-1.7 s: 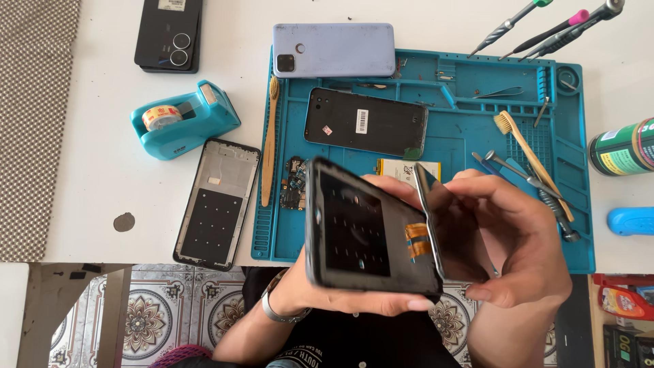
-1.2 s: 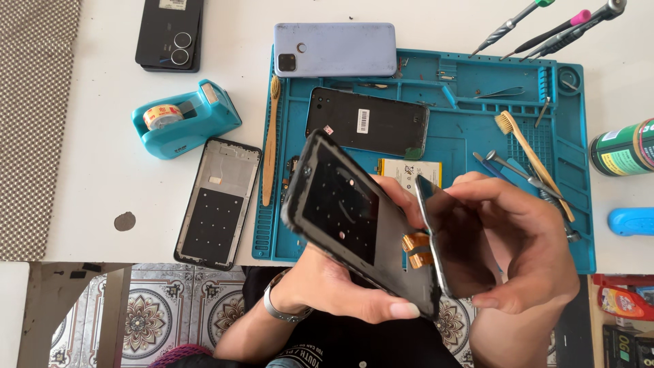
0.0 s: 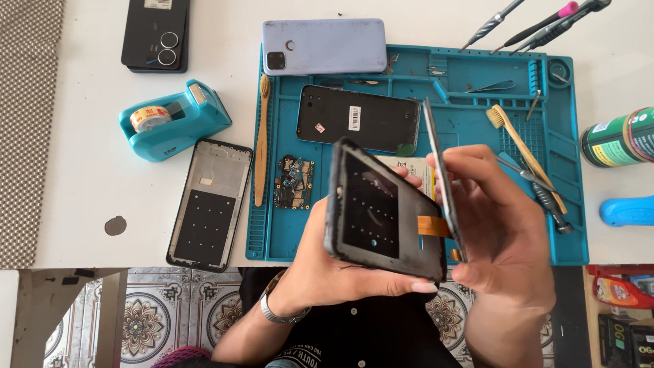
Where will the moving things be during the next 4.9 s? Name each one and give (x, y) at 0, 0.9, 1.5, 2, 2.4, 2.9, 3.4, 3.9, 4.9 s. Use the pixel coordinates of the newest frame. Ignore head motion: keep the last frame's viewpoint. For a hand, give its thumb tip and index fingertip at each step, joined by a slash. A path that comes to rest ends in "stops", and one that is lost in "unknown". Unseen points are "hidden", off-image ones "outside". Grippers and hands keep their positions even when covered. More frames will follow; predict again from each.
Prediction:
phone midframe chassis: (386, 217) (381, 216) (375, 192) (370, 186) (372, 173) (351, 187) (366, 205) (345, 198) (382, 218)
black phone display panel: (443, 184) (412, 176) (392, 172) (381, 170) (380, 168) (367, 178) (378, 200) (347, 195) (382, 216)
left hand: (416, 296)/(406, 187) (430, 283)/(397, 177) (418, 265)/(395, 173) (415, 258)/(392, 175) (405, 245)/(389, 156) (389, 245)/(380, 161) (377, 272)/(398, 210) (313, 227)/(375, 162) (339, 250)/(424, 214)
right hand: (460, 275)/(445, 167) (436, 258)/(421, 165) (426, 244)/(405, 157) (418, 241)/(400, 156) (413, 220)/(393, 156) (391, 225)/(391, 156) (371, 256)/(413, 175) (363, 294)/(368, 273) (374, 306)/(373, 292)

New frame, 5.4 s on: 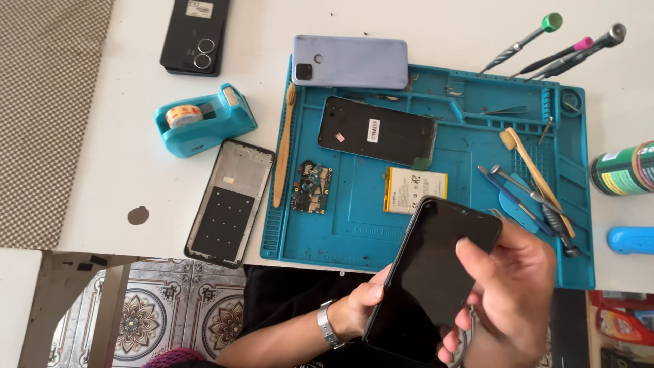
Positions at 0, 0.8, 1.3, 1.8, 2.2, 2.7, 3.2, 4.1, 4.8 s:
phone midframe chassis: (431, 281) (421, 270) (416, 250) (450, 202) (432, 200) (409, 210) (373, 217) (324, 291) (326, 255)
black phone display panel: (431, 281) (421, 270) (416, 250) hidden hidden hidden hidden hidden hidden
small blue circuit board: (313, 182) (313, 182) (313, 182) (313, 182) (313, 182) (313, 182) (313, 182) (313, 182) (339, 180)
left hand: (376, 290)/(449, 291) (378, 308)/(438, 288) (372, 286)/(435, 257) (434, 266)/(401, 187) (411, 259)/(398, 190) (395, 228)/(398, 217) (388, 238)/(385, 215) (280, 281)/(311, 262) (268, 245)/(300, 222)
right hand: (462, 244)/(455, 241) (442, 231)/(436, 235) (448, 236)/(430, 226) (463, 234)/(466, 202) (464, 204)/(448, 193) (448, 202)/(427, 191) (429, 220)/(417, 215) (340, 199)/(345, 174) (328, 187)/(344, 171)

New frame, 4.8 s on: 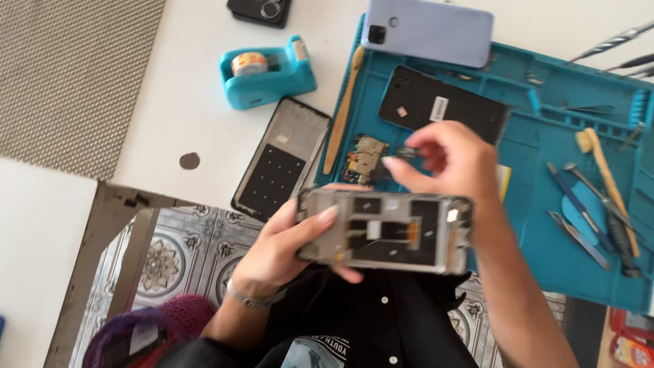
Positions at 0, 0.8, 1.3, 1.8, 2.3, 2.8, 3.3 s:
phone midframe chassis: (385, 231) (351, 196) (349, 191) (317, 179) (372, 206) (475, 246) (419, 264)
small blue circuit board: (407, 154) (472, 198) (532, 198) (527, 198) (527, 198) (552, 210) hidden
black plastic speaker module: hidden (443, 215) (459, 211) (435, 222) (406, 213) (372, 203) (372, 203)
left hand: (328, 210)/(360, 192) (299, 193)/(327, 170) (297, 187)/(327, 166) (251, 188)/(288, 168) (316, 200)/(347, 178) (439, 243)/(456, 217) (380, 251)/(402, 233)
right hand: (392, 160)/(413, 146) (464, 213)/(481, 192) (537, 208)/(549, 190) (449, 231)/(459, 216) (415, 221)/(419, 199) (531, 205)/(548, 197) (484, 226)/(512, 182)

